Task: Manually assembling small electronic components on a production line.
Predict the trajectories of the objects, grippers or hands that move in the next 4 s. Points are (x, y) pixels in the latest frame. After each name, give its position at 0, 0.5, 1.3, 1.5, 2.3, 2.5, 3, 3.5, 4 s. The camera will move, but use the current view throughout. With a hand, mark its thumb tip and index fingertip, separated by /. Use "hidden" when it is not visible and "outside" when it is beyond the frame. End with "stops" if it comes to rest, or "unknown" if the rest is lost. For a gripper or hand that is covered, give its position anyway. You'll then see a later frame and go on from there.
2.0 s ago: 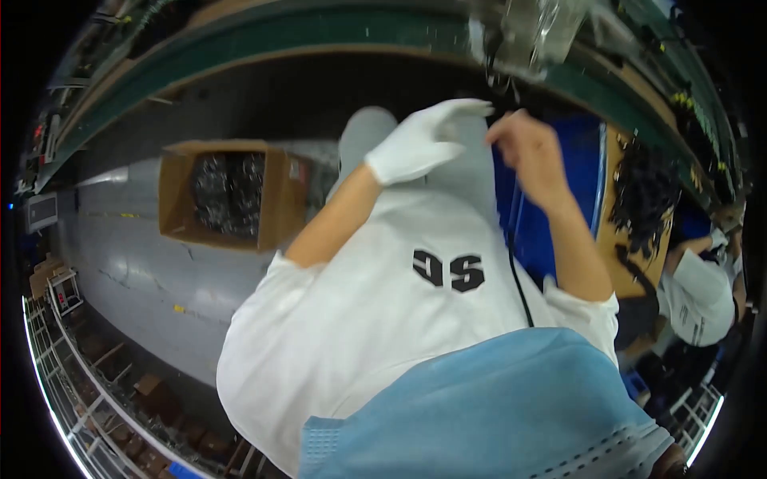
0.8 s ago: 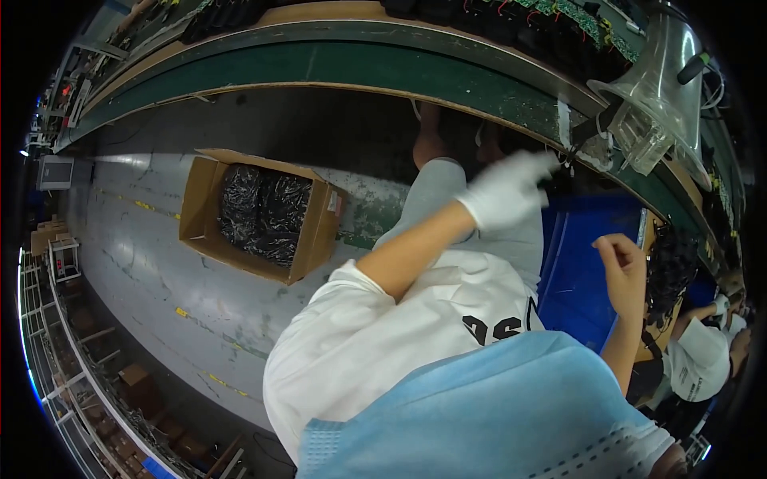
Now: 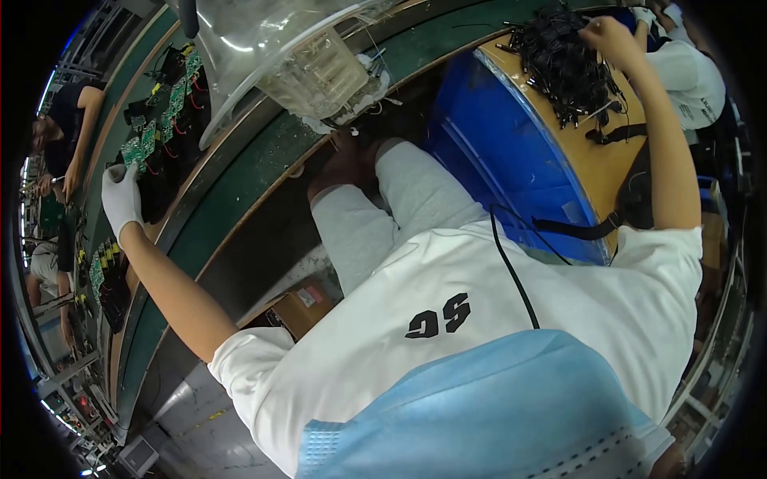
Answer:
green circuit board with yellow transformer and black plug: (131, 153) (104, 240) (355, 213) (386, 186) (420, 172) (426, 174) (388, 148) (392, 151) (390, 156)
bundled black cable: hidden hidden outside (522, 55) (393, 151) (415, 191) (426, 181) (422, 189) (424, 192)
left hand: (131, 165)/(124, 169) (115, 250)/(95, 239) (349, 217)/(342, 194) (385, 196)/(375, 173) (437, 203)/(410, 158) (436, 197)/(417, 157) (390, 166)/(366, 139) (394, 167)/(371, 140) (392, 171)/(372, 144)
right hand: (585, 32)/(590, 35) outside outside (527, 73)/(510, 61) (403, 143)/(391, 146) (407, 127)/(393, 131) (419, 128)/(413, 142) stops

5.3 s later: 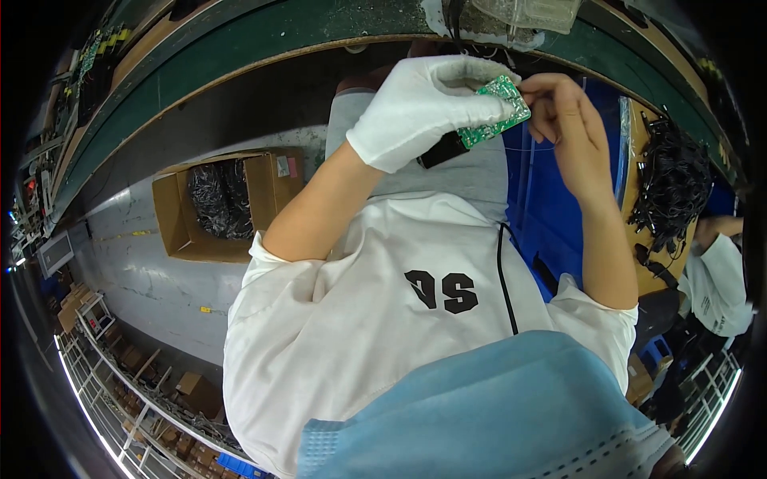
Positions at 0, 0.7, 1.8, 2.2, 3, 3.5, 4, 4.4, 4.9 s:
green circuit board with yellow transformer and black plug: (496, 108) (510, 65) (507, 69) (506, 66) (505, 69) (428, 90) hidden hidden hidden
thin silver solder wire: (530, 148) (547, 67) (544, 62) (538, 54) (538, 55) (517, 147) (483, 140) (523, 118) (552, 112)
left hand: (503, 113)/(502, 80) (518, 79)/(508, 46) (514, 82)/(508, 52) (514, 78)/(509, 44) (511, 82)/(510, 52) (429, 103)/(432, 62) unknown
right hand: (547, 87)/(523, 83) (560, 83)/(561, 74) (554, 78)/(551, 67) (550, 71)/(550, 59) (548, 69)/(543, 59) (527, 154)/(522, 148) (489, 143)/(482, 168) (515, 116)/(500, 142) (519, 127)/(506, 134)

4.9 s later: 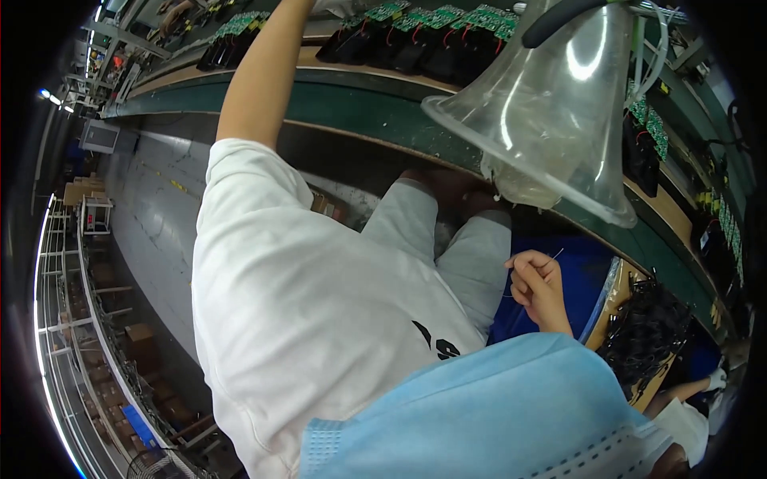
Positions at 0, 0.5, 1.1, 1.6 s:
thin silver solder wire: (552, 257) (553, 304) (549, 355) (549, 355)
green circuit board with yellow transformer and black plug: (355, 23) (364, 11) (268, 73) (389, 191)
left hand: outside (359, 17)/(360, 10) (265, 76)/(259, 53) (382, 192)/(400, 171)
right hand: (516, 262)/(505, 265) (514, 286)/(515, 285) (691, 327)/(688, 332) (671, 360)/(668, 360)

